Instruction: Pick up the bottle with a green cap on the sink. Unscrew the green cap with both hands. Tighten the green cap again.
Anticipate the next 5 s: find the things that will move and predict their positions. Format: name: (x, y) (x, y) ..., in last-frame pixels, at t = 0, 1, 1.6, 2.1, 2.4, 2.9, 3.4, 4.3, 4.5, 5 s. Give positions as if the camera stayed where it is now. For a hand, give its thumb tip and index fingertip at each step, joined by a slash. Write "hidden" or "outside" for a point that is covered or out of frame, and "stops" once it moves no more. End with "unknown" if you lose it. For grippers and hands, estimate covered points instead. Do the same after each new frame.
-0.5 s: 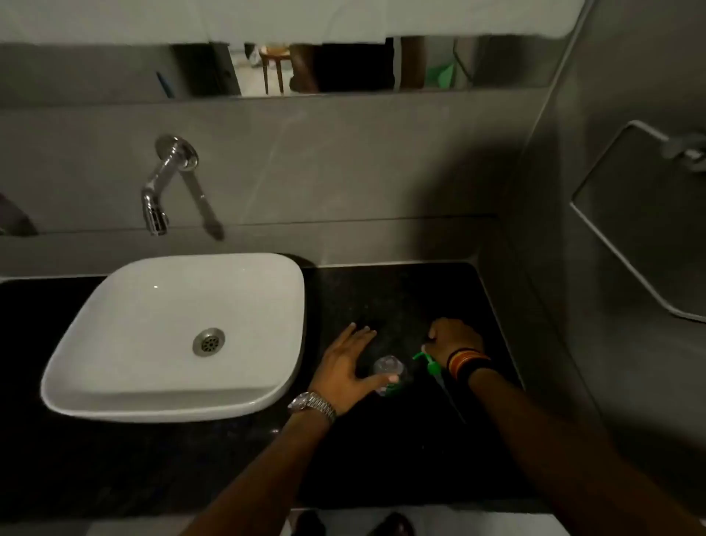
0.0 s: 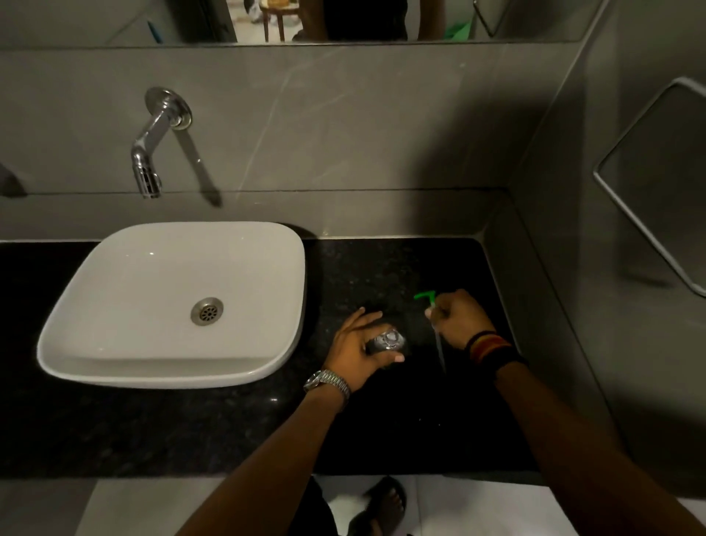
green pump cap with dip tube: (431, 303) (389, 326) (393, 327) (397, 331) (393, 332) (389, 329) (395, 332) (395, 326) stops
right hand: (429, 311)/(438, 319) (381, 340)/(399, 331) (382, 346)/(396, 321) (389, 342)/(396, 327) (387, 349)/(398, 319) (390, 341)/(392, 326) (386, 340)/(403, 331) (388, 343)/(391, 324) (380, 343)/(401, 330) (390, 342)/(398, 332)

